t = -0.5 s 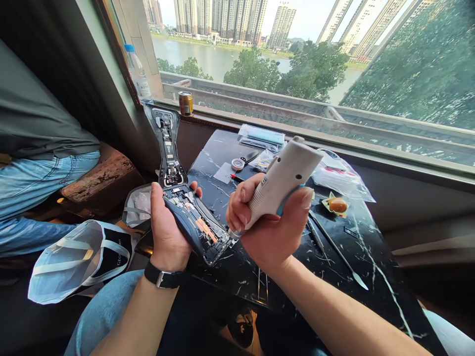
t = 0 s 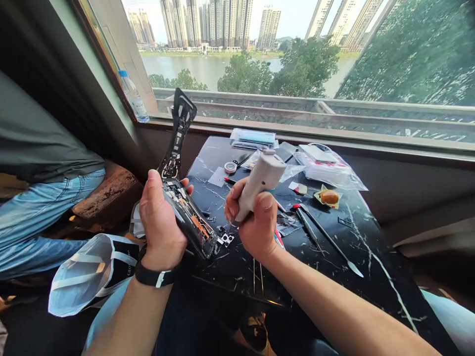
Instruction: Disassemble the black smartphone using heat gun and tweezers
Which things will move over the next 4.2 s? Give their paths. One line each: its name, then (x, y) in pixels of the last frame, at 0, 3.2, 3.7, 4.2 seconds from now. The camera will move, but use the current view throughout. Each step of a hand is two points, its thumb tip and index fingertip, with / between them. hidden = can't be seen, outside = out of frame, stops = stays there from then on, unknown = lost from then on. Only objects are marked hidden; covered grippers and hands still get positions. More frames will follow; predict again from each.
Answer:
opened black smartphone: (180, 203) (167, 204) (157, 223) (162, 230)
white and blue heat gun: (257, 186) (361, 220) hidden hidden
left hand: (148, 168)/(168, 175) (135, 183)/(166, 177) (131, 206)/(159, 198) (137, 209)/(165, 201)
right hand: (262, 191)/(232, 202) (342, 223)/(350, 225) unknown

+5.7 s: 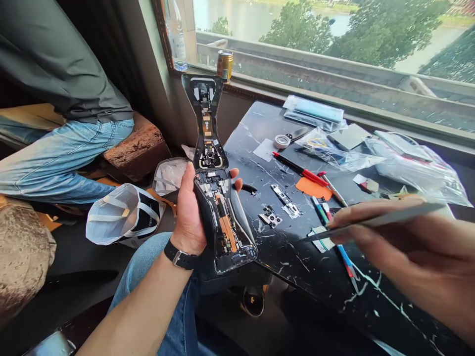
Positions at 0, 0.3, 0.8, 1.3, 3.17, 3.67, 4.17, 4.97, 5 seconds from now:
opened black smartphone: (216, 193) (217, 193) (210, 189) (209, 188) hidden (232, 187) (253, 187) stops
white and blue heat gun: (445, 222) (445, 222) (445, 222) (445, 222) outside outside outside hidden hidden
long metal tweezers: (375, 222) (383, 250) (378, 311) (377, 307) (384, 283) stops
left hand: (188, 163)/(222, 166) (189, 163)/(224, 163) (181, 161)/(214, 160) (179, 161)/(213, 158) unknown
right hand: (342, 221)/(338, 221) (322, 246)/(311, 241) (311, 277)/(293, 269) (310, 266)/(298, 261) (449, 268)/outside unknown

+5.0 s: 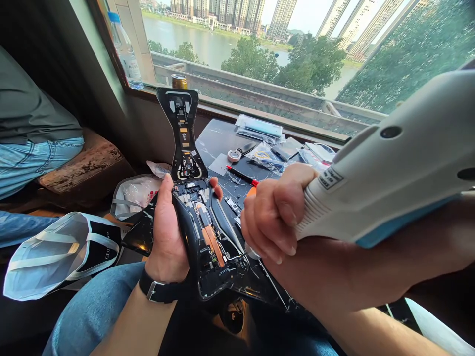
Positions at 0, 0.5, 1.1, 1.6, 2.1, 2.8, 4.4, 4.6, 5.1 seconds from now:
white and blue heat gun: (376, 183) hidden hidden hidden (391, 193) hidden hidden hidden (373, 182)
left hand: (170, 178)/(207, 177) (168, 177)/(206, 176) (167, 179)/(204, 177) (167, 180)/(205, 179) (169, 180)/(200, 175) (169, 180)/(200, 175) (168, 178)/(203, 180) (167, 178)/(200, 178) (163, 177)/(197, 174)

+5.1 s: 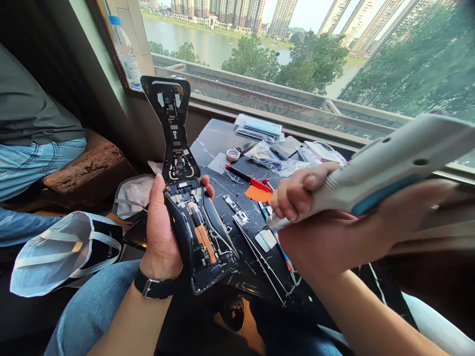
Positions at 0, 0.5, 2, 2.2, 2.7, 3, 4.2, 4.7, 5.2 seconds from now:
opened black smartphone: (189, 204) (209, 216) (219, 220) (215, 218) (182, 216) (168, 221) (165, 228) (158, 228) (156, 227)
white and blue heat gun: (367, 178) (333, 165) (379, 209) (373, 244) (370, 264) (369, 270) stops
long metal tweezers: (261, 261) (261, 261) (261, 261) (261, 261) (261, 261) (261, 261) outside outside outside
small black phone module: hidden hidden hidden hidden hidden hidden (198, 305) (201, 295) (202, 286)
left hand: (163, 176)/(197, 173) (189, 186)/(221, 190) (202, 192)/(229, 190) (195, 187)/(224, 189) (156, 184)/(189, 181) (143, 191)/(177, 186) (125, 194)/(165, 192) (111, 197)/(153, 189) (104, 199)/(147, 192)

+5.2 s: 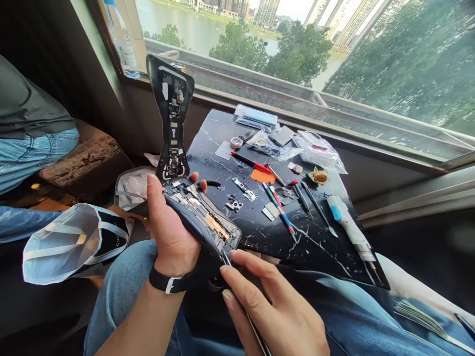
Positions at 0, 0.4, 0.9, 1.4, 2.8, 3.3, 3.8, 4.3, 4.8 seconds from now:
opened black smartphone: (189, 200) (185, 199) (185, 198) (183, 197) (183, 181) (186, 180) (191, 185) stops
long metal tweezers: (249, 316) (253, 310) (277, 291) (250, 282) (288, 235) (265, 237) (304, 243) (278, 225) (281, 224)
small black phone module: (232, 242) (233, 234) (229, 234) (231, 234) (256, 200) (252, 205) stops
left hand: (147, 176)/(178, 171) (146, 177)/(173, 172) (142, 177)/(169, 170) (142, 174)/(172, 168) (146, 159)/(174, 151) (153, 156)/(179, 152) (160, 160)/(189, 158) (164, 161)/(193, 161) (165, 160)/(195, 160)
right hand: (218, 303)/(220, 266) (243, 291)/(227, 268) (250, 256)/(240, 243) (224, 248)/(232, 247) (264, 202)/(270, 206) (259, 212)/(262, 212) (275, 206)/(267, 201) (249, 223)/(245, 221) (251, 225)/(245, 226)

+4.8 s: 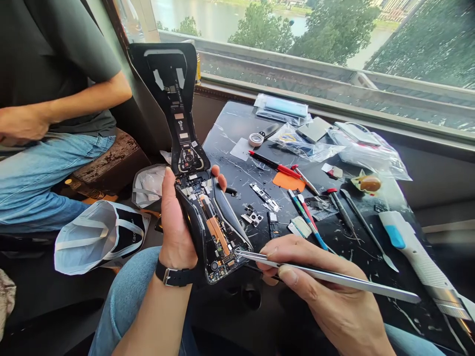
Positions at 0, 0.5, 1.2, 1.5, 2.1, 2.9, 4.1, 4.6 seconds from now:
opened black smartphone: (200, 198) (201, 199) (202, 198) (207, 202) (214, 206) (211, 203) (210, 203) (207, 202)
long metal tweezers: (330, 277) (322, 267) (318, 268) (311, 269) (285, 258) (290, 257) (294, 263) (303, 288)
left hand: (169, 166)/(204, 165) (171, 167)/(206, 165) (171, 168)/(207, 165) (179, 166)/(215, 168) (189, 167)/(225, 174) (184, 166)/(220, 172) (182, 166)/(219, 169) (178, 167)/(214, 169)
right hand: (278, 266)/(268, 261) (274, 254)/(266, 252) (280, 262)/(271, 255) (268, 274)/(261, 264) (260, 260)/(253, 267) (266, 260)/(258, 258) (261, 267)/(256, 262) (265, 296)/(256, 288)

